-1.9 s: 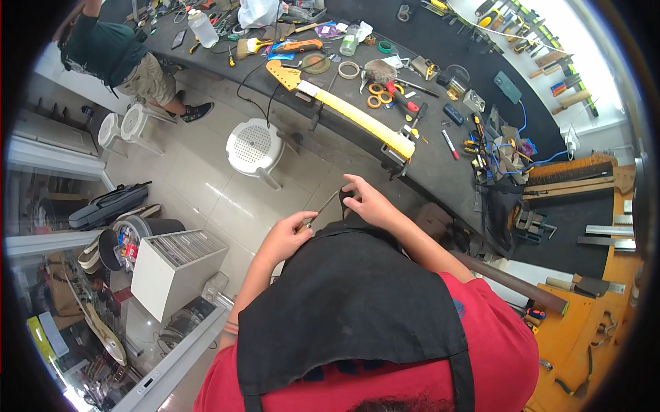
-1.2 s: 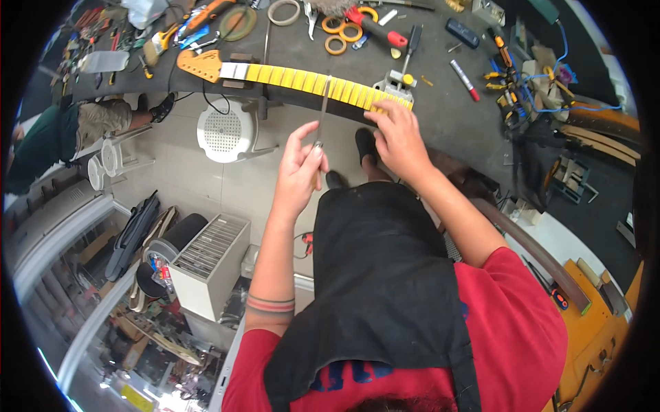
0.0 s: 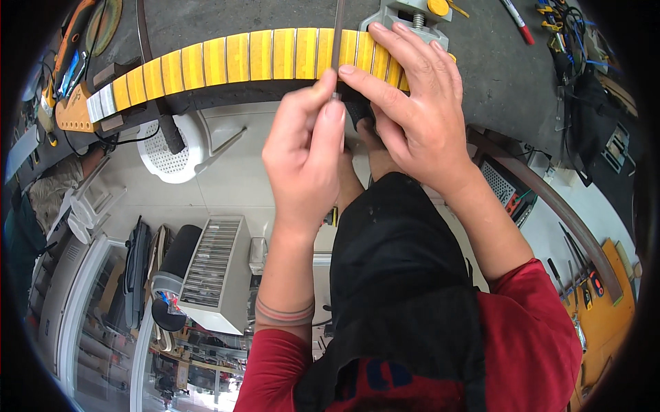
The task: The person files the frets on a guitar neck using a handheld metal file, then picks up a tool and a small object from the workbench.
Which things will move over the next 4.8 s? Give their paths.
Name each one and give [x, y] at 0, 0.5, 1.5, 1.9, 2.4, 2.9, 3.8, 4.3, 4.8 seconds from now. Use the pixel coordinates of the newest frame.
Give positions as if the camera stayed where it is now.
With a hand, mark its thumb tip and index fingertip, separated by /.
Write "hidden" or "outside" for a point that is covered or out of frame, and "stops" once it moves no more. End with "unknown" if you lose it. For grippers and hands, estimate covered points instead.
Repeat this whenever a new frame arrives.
slim metal file with wooden handle: [337, 46] [341, 52] [339, 125] [344, 92] [342, 127] [338, 131] [340, 114] [343, 66] [345, 38]
left hand: [332, 112]/[331, 82] [329, 131]/[325, 100] [334, 184]/[327, 162] [342, 165]/[334, 141] [338, 182]/[334, 160] [337, 187]/[334, 164] [341, 171]/[339, 144] [346, 138]/[341, 109] [347, 126]/[340, 97]

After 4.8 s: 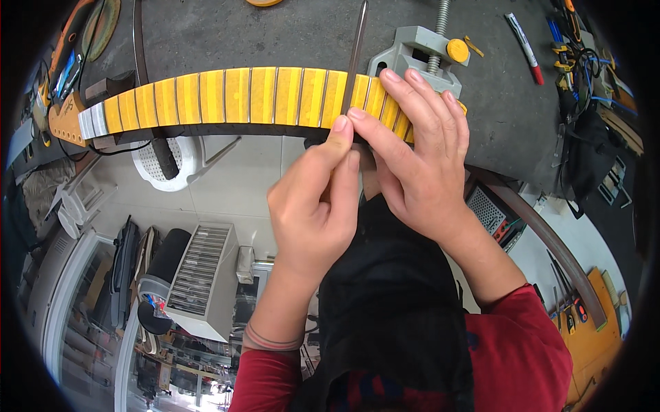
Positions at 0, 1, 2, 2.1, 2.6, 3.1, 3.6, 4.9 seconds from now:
slim metal file with wooden handle: [352, 74] [338, 172] [352, 77] [352, 75] [348, 129] [337, 169] [343, 141] [361, 75]
left hand: [345, 168]/[342, 141] [334, 219]/[329, 193] [342, 185]/[337, 158] [346, 176]/[340, 145] [341, 194]/[338, 167] [334, 215]/[334, 194] [338, 202]/[335, 175] [349, 166]/[345, 138]

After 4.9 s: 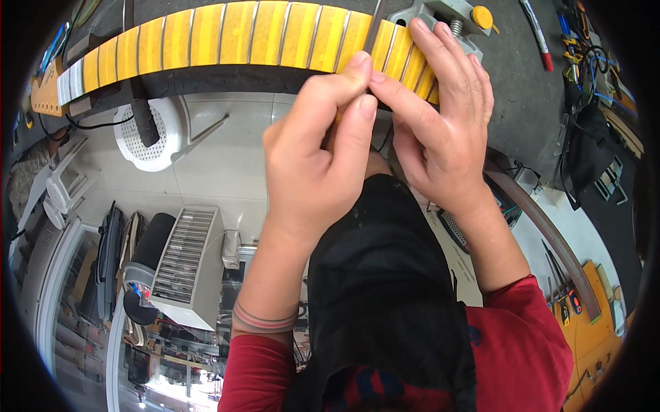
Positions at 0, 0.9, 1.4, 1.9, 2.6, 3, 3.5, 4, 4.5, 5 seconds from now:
slim metal file with wooden handle: [374, 29] [340, 141] [339, 138] [349, 95] [340, 131] [338, 130] [361, 46] [362, 33] [356, 78] [341, 135]
left hand: [355, 130]/[353, 96] [326, 206]/[324, 186] [331, 195]/[332, 174] [337, 171]/[340, 141] [335, 195]/[331, 167] [332, 194]/[332, 167] [343, 145]/[350, 101] [345, 141]/[354, 101] [331, 166]/[345, 134] [328, 192]/[338, 167]

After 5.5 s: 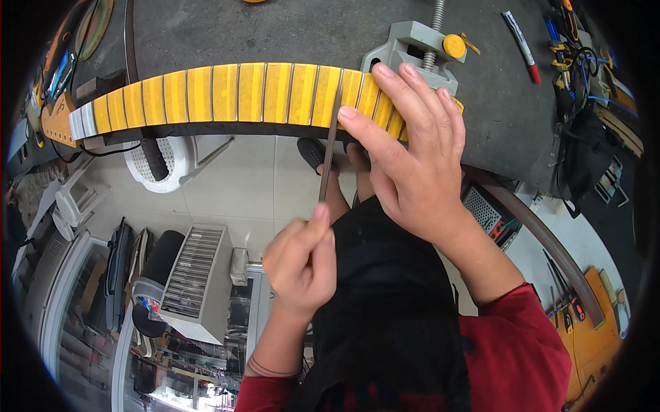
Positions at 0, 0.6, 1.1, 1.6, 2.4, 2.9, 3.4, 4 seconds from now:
slim metal file with wooden handle: [328, 160] [341, 75] [337, 137] [331, 165] [332, 161] [335, 136] [343, 76] [331, 171]
left hand: [323, 216]/[327, 191] [331, 176]/[334, 139] [332, 205]/[333, 175] [327, 215]/[331, 187] [324, 221]/[328, 196] [329, 207]/[332, 176] [333, 177]/[337, 143] [322, 224]/[325, 200]

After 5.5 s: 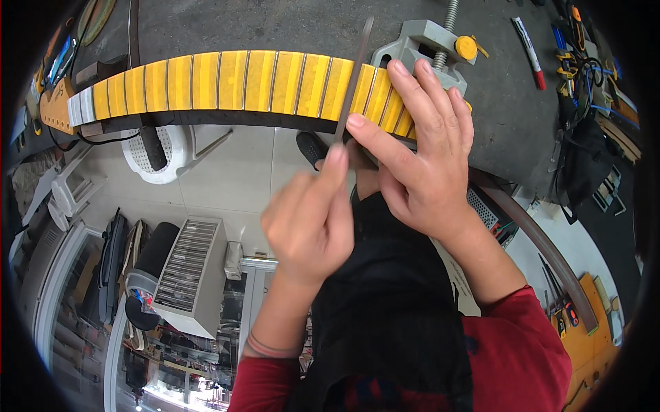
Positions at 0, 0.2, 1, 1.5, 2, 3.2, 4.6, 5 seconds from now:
slim metal file with wooden handle: [350, 98] [332, 160] [331, 158] [347, 89] [349, 93] [331, 171] [333, 169] [335, 163]
left hand: [329, 189]/[336, 160] [322, 212]/[328, 188] [322, 211]/[329, 189] [329, 181]/[336, 153] [327, 184]/[335, 158] [314, 226]/[321, 212] [319, 229]/[307, 208] [325, 214]/[323, 195]

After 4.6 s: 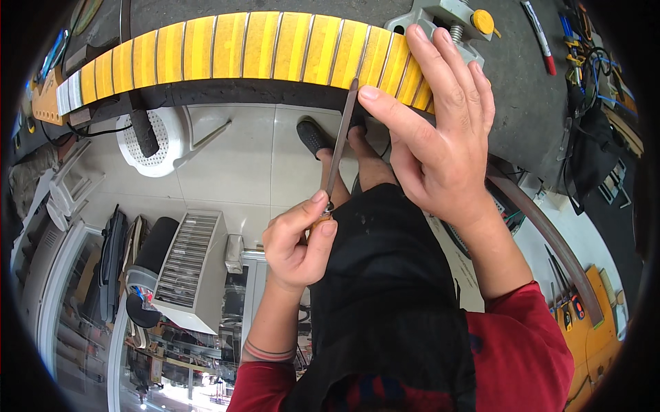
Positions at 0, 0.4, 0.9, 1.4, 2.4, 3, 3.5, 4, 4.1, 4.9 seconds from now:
slim metal file with wooden handle: [338, 152] [342, 144] [322, 167] [365, 51] [346, 113] [353, 88] [340, 152] [341, 150] [356, 57] [330, 224]
left hand: [324, 218]/[311, 195] [331, 201]/[329, 178] [320, 223]/[315, 205] [342, 161]/[340, 125] [335, 186]/[335, 154] [341, 184]/[338, 155] [332, 206]/[335, 177] [338, 208]/[338, 175] [351, 163]/[350, 112] [327, 269]/[317, 255]
right hand: [410, 121]/[363, 93] [412, 122]/[363, 93] [408, 119]/[361, 93] [408, 122]/[361, 91] [408, 126]/[359, 91] [403, 125]/[363, 85] [401, 129]/[361, 90] [405, 134]/[361, 94] [405, 133]/[359, 91] [384, 194]/[327, 161]

